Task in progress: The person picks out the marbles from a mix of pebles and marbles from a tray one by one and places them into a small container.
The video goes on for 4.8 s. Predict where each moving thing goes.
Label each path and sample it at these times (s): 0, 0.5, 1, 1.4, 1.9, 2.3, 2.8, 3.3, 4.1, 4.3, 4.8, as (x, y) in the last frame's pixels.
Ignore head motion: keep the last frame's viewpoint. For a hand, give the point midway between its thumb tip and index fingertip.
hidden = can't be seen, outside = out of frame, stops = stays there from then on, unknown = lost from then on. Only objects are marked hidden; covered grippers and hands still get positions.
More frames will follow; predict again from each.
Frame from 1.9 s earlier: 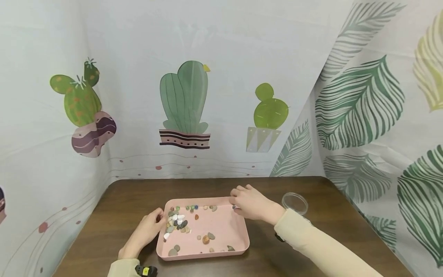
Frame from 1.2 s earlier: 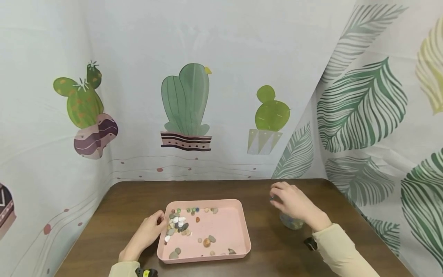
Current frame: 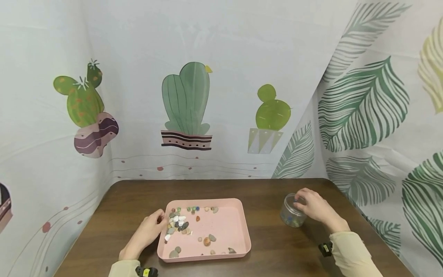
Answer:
blue glass marble: (197, 209) (197, 209) (197, 209) (197, 209) (197, 209) (197, 209) (197, 209) (198, 209) (208, 206) (218, 205) (246, 202)
right hand: (297, 204) (295, 205) (294, 201) (279, 192) (242, 196) (217, 203) (202, 209) (199, 212) (209, 208) (219, 209) (248, 205)

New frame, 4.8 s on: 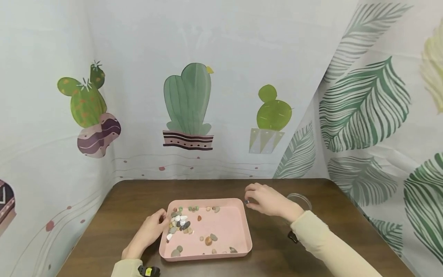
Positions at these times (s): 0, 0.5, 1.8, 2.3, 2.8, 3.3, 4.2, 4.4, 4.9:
blue glass marble: (247, 202) (279, 195) (300, 203) hidden hidden hidden hidden hidden hidden
right hand: (249, 205) (280, 199) (302, 205) (301, 204) (301, 203) (300, 200) (248, 200) (238, 202) (215, 199)

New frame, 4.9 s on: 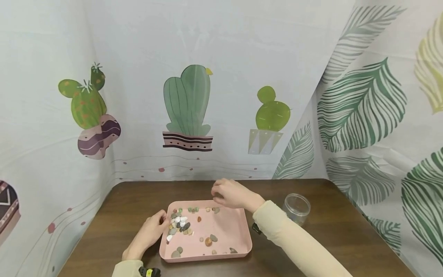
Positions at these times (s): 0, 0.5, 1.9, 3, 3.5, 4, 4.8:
green glass marble: (197, 209) (197, 209) (200, 208) (247, 205) (272, 197) (292, 197) hidden
right hand: (215, 199) (201, 206) (202, 211) (248, 207) (274, 201) (295, 200) (297, 204)

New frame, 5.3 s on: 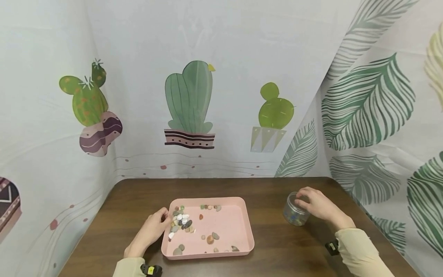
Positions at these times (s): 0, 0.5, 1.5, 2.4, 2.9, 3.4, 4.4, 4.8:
yellowish glass marble: (206, 206) (206, 206) (206, 206) (207, 207) (206, 206) (215, 204) (264, 195) (285, 196)
right hand: (298, 201) (280, 197) (210, 205) (209, 210) (209, 208) (218, 207) (266, 199) (287, 198)

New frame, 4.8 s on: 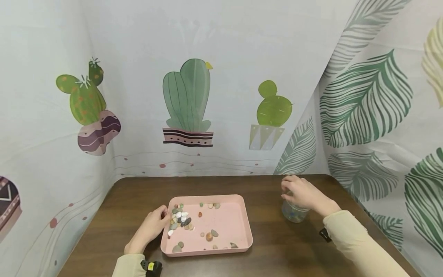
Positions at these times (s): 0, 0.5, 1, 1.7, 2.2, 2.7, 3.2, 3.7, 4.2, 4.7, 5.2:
right hand: (286, 196) (295, 199) (297, 199) (297, 200) (291, 193) (266, 192) (235, 194) (213, 202) (202, 206) (203, 208) (206, 208)

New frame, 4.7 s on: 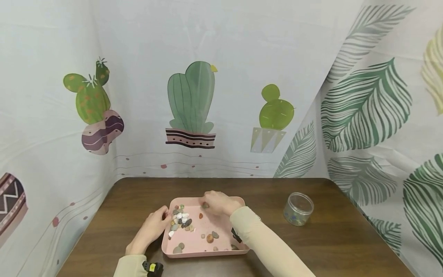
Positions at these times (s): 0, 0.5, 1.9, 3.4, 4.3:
right hand: (204, 209) (207, 209) (211, 208) (285, 195) (302, 205)

